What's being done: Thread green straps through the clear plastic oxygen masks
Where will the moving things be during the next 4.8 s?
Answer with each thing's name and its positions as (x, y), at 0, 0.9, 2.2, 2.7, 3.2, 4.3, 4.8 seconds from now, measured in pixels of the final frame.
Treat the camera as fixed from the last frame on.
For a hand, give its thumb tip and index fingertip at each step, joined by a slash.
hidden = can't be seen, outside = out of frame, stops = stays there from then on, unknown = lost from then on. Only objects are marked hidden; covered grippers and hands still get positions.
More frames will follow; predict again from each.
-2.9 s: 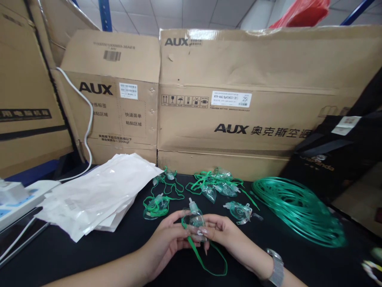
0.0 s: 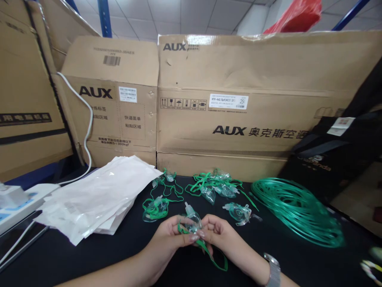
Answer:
left hand: (198, 236)/(197, 224) (194, 229)/(197, 229) (198, 238)/(201, 237) (198, 241)/(200, 239) (197, 236)/(199, 234) (196, 231)/(200, 232) (196, 237)/(200, 234)
right hand: (198, 232)/(199, 232) (201, 229)/(198, 230) (201, 240)/(200, 232) (200, 246)/(207, 233) (207, 231)/(204, 231) (203, 225)/(202, 229) (205, 225)/(203, 226)

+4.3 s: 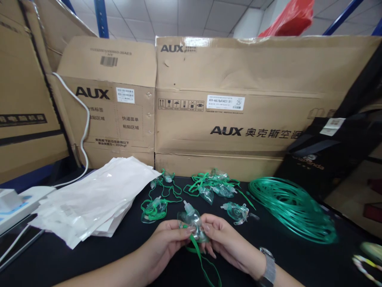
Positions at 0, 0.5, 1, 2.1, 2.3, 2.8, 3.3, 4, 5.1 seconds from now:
right hand: (202, 225)/(200, 229) (204, 225)/(202, 226) (203, 222)/(201, 227) (203, 223)/(200, 224) (202, 223)/(199, 224) (205, 231)/(197, 221) (202, 233)/(196, 220) (201, 231)/(200, 223) (203, 226)/(203, 211)

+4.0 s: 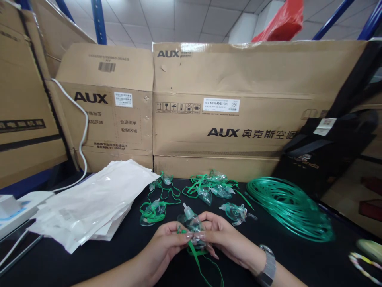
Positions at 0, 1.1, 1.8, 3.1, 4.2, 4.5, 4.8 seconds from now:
left hand: (191, 236)/(189, 234) (191, 235)/(193, 231) (192, 232)/(194, 232) (196, 237)/(194, 231) (196, 242)/(193, 238) (191, 228)/(192, 232) (191, 226)/(193, 234)
right hand: (199, 231)/(198, 224) (201, 227)/(201, 212) (199, 231)/(197, 216) (198, 230)/(198, 214) (198, 229)/(192, 233) (199, 222)/(191, 225) (197, 226)/(189, 219)

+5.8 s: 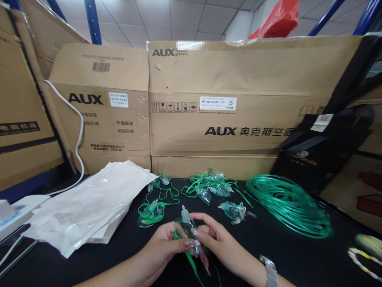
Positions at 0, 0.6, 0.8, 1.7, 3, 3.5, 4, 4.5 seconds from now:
left hand: (195, 241)/(195, 241) (188, 224)/(200, 245) (187, 223)/(197, 244) (190, 225)/(194, 235) (190, 226)/(188, 237) (190, 228)/(188, 238) (188, 228)/(187, 238) (188, 224)/(188, 235)
right hand: (193, 232)/(187, 219) (195, 230)/(188, 217) (194, 229)/(188, 216) (194, 229)/(186, 219) (191, 235)/(185, 223) (190, 238)/(184, 227) (191, 234)/(184, 226) (191, 231)/(188, 234)

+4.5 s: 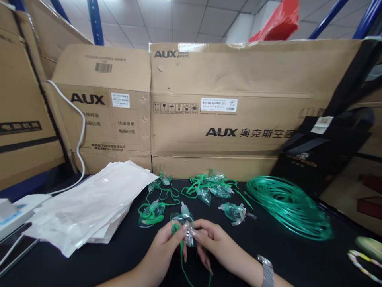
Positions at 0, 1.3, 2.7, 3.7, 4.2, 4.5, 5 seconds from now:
clear oxygen mask with green strap: (184, 225) (186, 230) (183, 226) (192, 230) (189, 227) (192, 221) (190, 222)
left hand: (189, 224)/(188, 236) (189, 231)/(191, 247) (188, 232)/(189, 235) (194, 239)/(191, 247) (193, 235)/(195, 240) (185, 222)/(183, 237) (187, 223)/(185, 238)
right hand: (192, 231)/(188, 234) (192, 245)/(190, 238) (196, 235)/(196, 222) (202, 249)/(194, 231) (200, 235)/(188, 221) (199, 227)/(189, 214) (197, 231)/(188, 216)

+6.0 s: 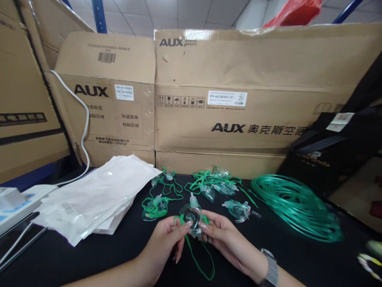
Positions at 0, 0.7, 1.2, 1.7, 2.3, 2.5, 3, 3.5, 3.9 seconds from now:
clear oxygen mask with green strap: (192, 218) (193, 218) (190, 222) (188, 216) (190, 218) (190, 217) (189, 218) (191, 220) (190, 228)
left hand: (190, 220)/(184, 235) (191, 223)/(190, 239) (194, 227)/(194, 237) (188, 219)/(190, 232) (191, 222)/(193, 230) (191, 222)/(193, 232) (193, 228)/(195, 234) (201, 240)/(199, 241) (209, 256)/(206, 244)
right hand: (200, 226)/(191, 211) (201, 228)/(190, 212) (196, 224)/(186, 223) (198, 233)/(189, 205) (196, 242)/(185, 221) (197, 236)/(188, 220) (197, 233)/(191, 224) (200, 229)/(195, 228) (198, 233)/(190, 219)

